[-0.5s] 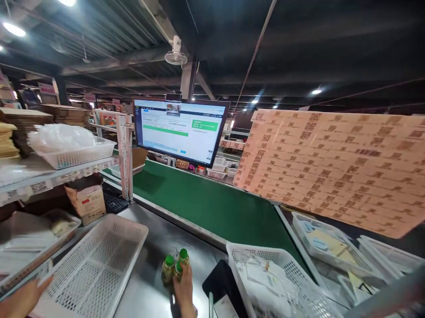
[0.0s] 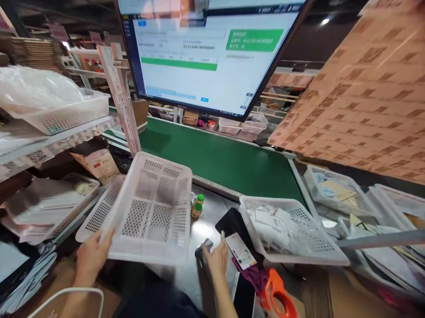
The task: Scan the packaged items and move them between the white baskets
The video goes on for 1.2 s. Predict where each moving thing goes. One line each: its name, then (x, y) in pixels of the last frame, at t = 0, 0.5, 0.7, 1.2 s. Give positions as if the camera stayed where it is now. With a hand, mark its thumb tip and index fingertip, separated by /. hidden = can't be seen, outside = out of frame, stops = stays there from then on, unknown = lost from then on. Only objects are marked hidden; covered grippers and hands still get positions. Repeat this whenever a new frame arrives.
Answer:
white perforated plastic basket: (153, 208) (175, 256) (177, 259) (178, 258)
gray handheld barcode scanner: (205, 248) (220, 242) (224, 244) (201, 255)
left hand: (110, 226)/(109, 232) (135, 270)/(134, 275) (136, 272)/(135, 278) (162, 234)/(157, 220)
right hand: (203, 238)/(216, 232) (215, 248)/(217, 247) (222, 251)/(224, 248) (200, 267)/(199, 255)

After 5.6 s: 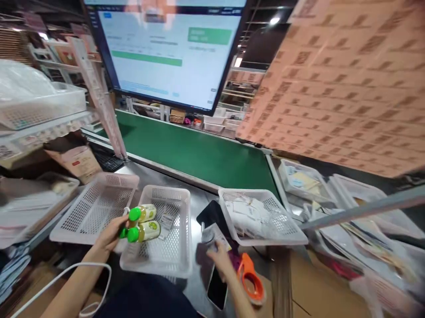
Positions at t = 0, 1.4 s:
pack of green-capped bottles: (141, 223) (147, 236)
gray handheld barcode scanner: (209, 239) (197, 262)
left hand: (134, 217)/(124, 226) (147, 224)/(140, 230)
right hand: (211, 250)/(209, 242) (145, 250)/(154, 224)

